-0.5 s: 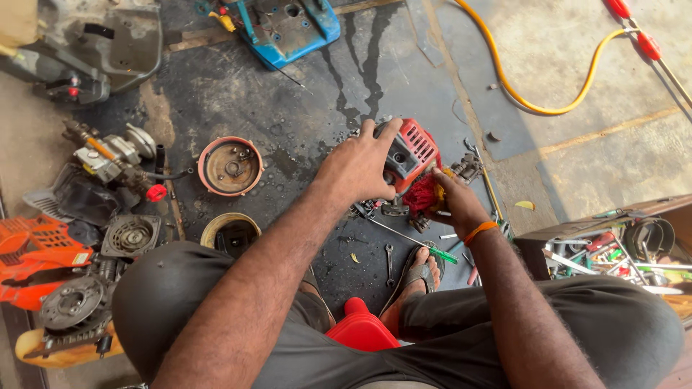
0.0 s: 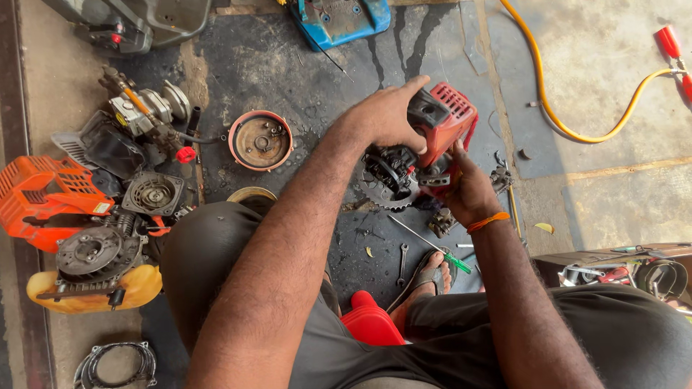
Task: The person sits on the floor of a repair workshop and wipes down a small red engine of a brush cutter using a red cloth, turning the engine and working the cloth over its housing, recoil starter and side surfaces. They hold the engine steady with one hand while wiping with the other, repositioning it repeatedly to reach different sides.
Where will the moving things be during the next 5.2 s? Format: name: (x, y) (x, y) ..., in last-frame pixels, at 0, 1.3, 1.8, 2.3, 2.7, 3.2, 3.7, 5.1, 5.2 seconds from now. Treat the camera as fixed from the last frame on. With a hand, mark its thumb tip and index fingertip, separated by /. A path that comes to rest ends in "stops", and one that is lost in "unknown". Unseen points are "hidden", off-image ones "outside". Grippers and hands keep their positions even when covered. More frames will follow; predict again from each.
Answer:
small red brush cutter engine: (427, 138) (434, 154) (424, 164) (443, 177) (435, 180) (435, 169) (419, 145) stops
red and yellow cloth: (438, 189) (451, 177) (453, 182) (493, 204) (576, 248) (455, 210) (408, 183) (406, 190) (412, 199)
left hand: (414, 154)/(421, 72) (430, 172)/(430, 97) (417, 193)/(423, 115) (480, 171)/(437, 122) (469, 137)/(430, 115) (454, 185)/(426, 118) (443, 157)/(410, 101) (434, 143)/(402, 92) (436, 146)/(403, 96)
right hand: (459, 142)/(433, 144) (456, 167)/(442, 168) (446, 175)/(440, 174) (490, 198)/(485, 203) (575, 239)/(559, 221) (465, 205)/(459, 203) (415, 207)/(408, 174) (416, 216)/(409, 181) (419, 219)/(414, 181)

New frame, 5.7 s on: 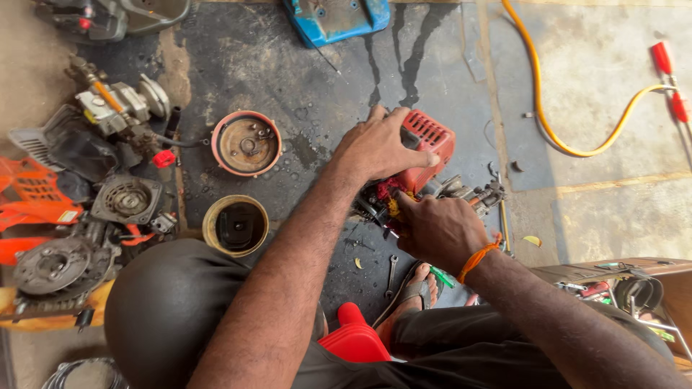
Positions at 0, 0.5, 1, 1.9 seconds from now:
red and yellow cloth: (393, 199) (391, 201) (388, 197) (431, 229)
right hand: (399, 234)/(408, 208) (401, 231)/(404, 198) (395, 231)/(398, 193) (435, 256)/(435, 216)

